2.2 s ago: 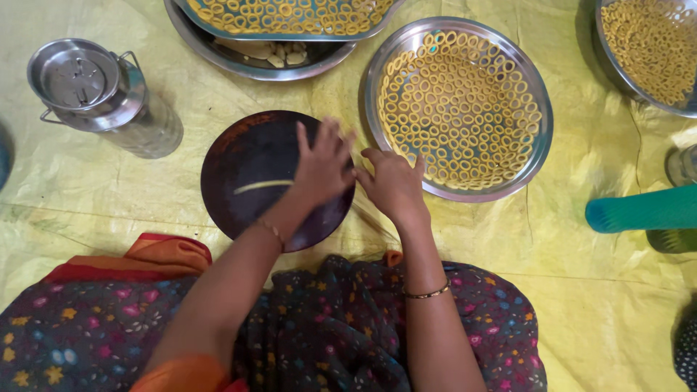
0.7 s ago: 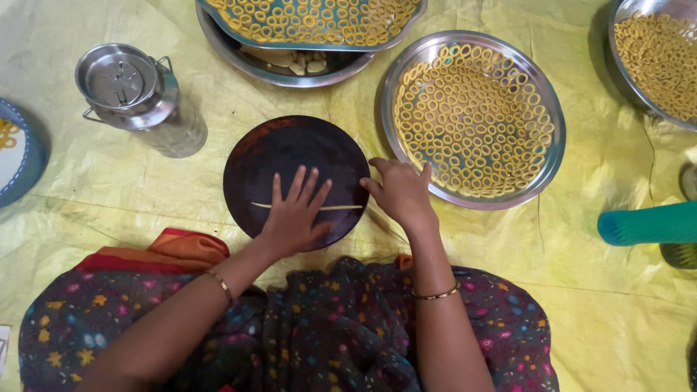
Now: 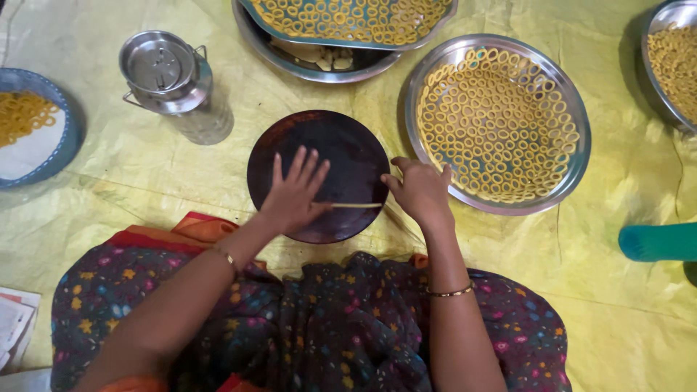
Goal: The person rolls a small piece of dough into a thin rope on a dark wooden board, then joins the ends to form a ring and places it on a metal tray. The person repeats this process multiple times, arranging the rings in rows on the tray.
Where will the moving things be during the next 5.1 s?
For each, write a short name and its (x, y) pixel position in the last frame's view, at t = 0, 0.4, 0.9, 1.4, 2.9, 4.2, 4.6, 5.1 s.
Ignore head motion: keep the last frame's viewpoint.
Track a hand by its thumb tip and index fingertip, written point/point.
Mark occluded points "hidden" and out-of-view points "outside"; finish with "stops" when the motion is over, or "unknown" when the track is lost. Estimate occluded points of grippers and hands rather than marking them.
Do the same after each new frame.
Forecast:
thin yellow dough rope: (329, 205) (327, 188) (326, 175) (319, 175) (313, 181) (320, 193) (326, 172) (325, 207)
left hand: (330, 207)/(325, 163) (327, 163)/(311, 124) (285, 195)/(257, 156) (303, 201)/(284, 166) (304, 200)/(285, 160) (322, 209)/(309, 166) (328, 157)/(315, 118) (326, 235)/(324, 186)
right hand: (383, 177)/(396, 161) (381, 178)/(393, 162) (380, 179)/(392, 162) (377, 200)/(387, 180) (353, 226)/(362, 201) (360, 211)/(369, 184) (369, 203)/(378, 177) (365, 206)/(374, 181)

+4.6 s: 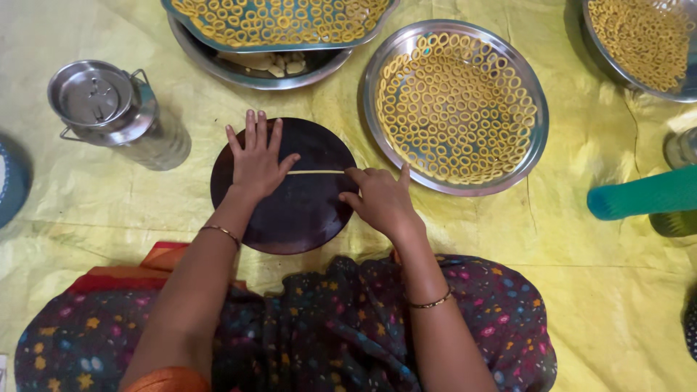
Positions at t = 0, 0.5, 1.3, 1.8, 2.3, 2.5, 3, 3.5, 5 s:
thin yellow dough rope: (296, 172) (299, 207) (294, 176) (288, 182) (282, 183) (284, 181) (297, 200) (288, 172) (292, 196)
left hand: (298, 157)/(279, 120) (306, 235)/(297, 186) (252, 189)/(249, 172) (242, 191)/(240, 186) (251, 170)/(237, 163) (286, 158)/(268, 126) (314, 214)/(299, 167) (308, 152)/(288, 115) (357, 188)/(347, 149)
right hand: (343, 197)/(348, 170) (340, 201)/(345, 175) (343, 197)/(350, 171) (349, 196)/(356, 173) (351, 188)/(361, 163) (350, 187)/(359, 164) (344, 192)/(351, 169) (348, 191)/(356, 169) (351, 187)/(360, 164)

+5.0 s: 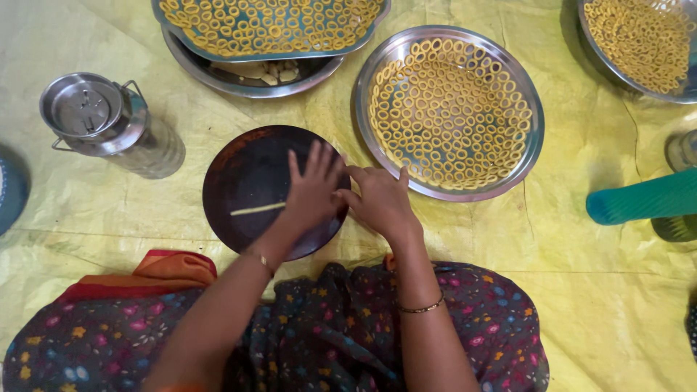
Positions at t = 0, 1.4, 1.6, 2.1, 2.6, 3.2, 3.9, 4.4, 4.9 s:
thin yellow dough rope: (281, 205) (287, 218) (284, 217) (285, 218) (281, 201) (286, 221) (278, 188) (283, 191) (286, 217)
left hand: (349, 195)/(339, 156) (343, 237)/(330, 192) (340, 223)/(325, 181) (305, 212)/(289, 171) (273, 151)/(246, 122) (288, 237)/(278, 192) (291, 190)/(274, 149) (292, 174)/(268, 135) (303, 235)/(289, 190)

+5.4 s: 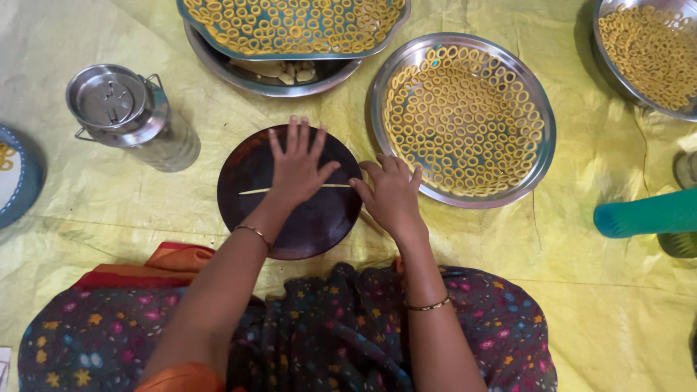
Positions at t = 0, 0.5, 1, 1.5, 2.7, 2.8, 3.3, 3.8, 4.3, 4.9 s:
thin yellow dough rope: (296, 186) (296, 208) (293, 186) (297, 186) (300, 209) (300, 210) (301, 180) (304, 212) (300, 190) (301, 186)
left hand: (337, 165)/(321, 127) (353, 222)/(345, 178) (361, 186)/(351, 148) (362, 172)/(352, 138) (349, 231)/(338, 187) (350, 236)/(340, 192) (307, 173)/(289, 134) (304, 204)/(285, 163) (333, 177)/(317, 138) (332, 162)/(311, 126)

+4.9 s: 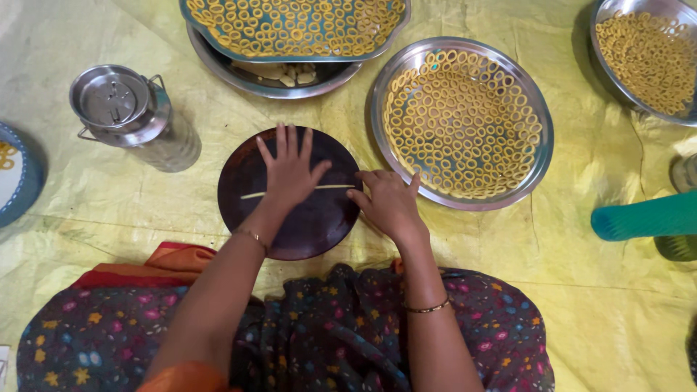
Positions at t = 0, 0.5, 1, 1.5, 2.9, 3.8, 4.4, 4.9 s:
thin yellow dough rope: (298, 188) (293, 202) (292, 174) (294, 207) (295, 216) (289, 225) (279, 215) (292, 209)
left hand: (329, 164)/(309, 128) (355, 211)/(348, 171) (320, 143)/(299, 110) (314, 242)/(305, 197) (276, 252)/(246, 206) (246, 235)/(244, 241) (271, 201)/(262, 197) (298, 204)/(293, 193)
right hand: (350, 192)/(360, 175) (348, 191)/(358, 173) (344, 195)/(352, 175) (341, 198)/(350, 179) (342, 296)/(337, 289) (317, 305)/(317, 302) (347, 197)/(346, 181) (345, 208)/(341, 194)

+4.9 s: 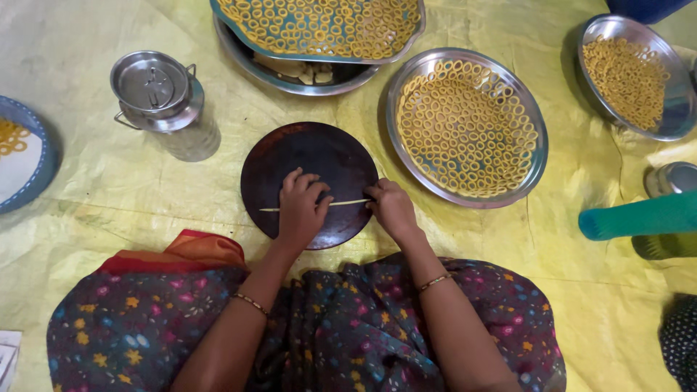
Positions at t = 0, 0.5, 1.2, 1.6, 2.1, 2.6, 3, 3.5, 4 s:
thin yellow dough rope: (321, 205) (318, 203) (307, 206) stops
left hand: (329, 199)/(325, 189) (337, 210)/(337, 196) (335, 194)/(337, 195) (339, 198)/(340, 196) (333, 199)/(333, 201) (332, 199)/(336, 202) (334, 202)/(334, 204) (331, 198)/(329, 197) (344, 200)/(341, 192)
right hand: (369, 206)/(366, 193) (367, 199)/(366, 194) (347, 205)/(345, 196) (349, 196)/(349, 190) (351, 193)/(348, 193) (340, 203)/(335, 192) (339, 204)/(339, 199) (350, 198)/(348, 192) (350, 192)/(346, 183)

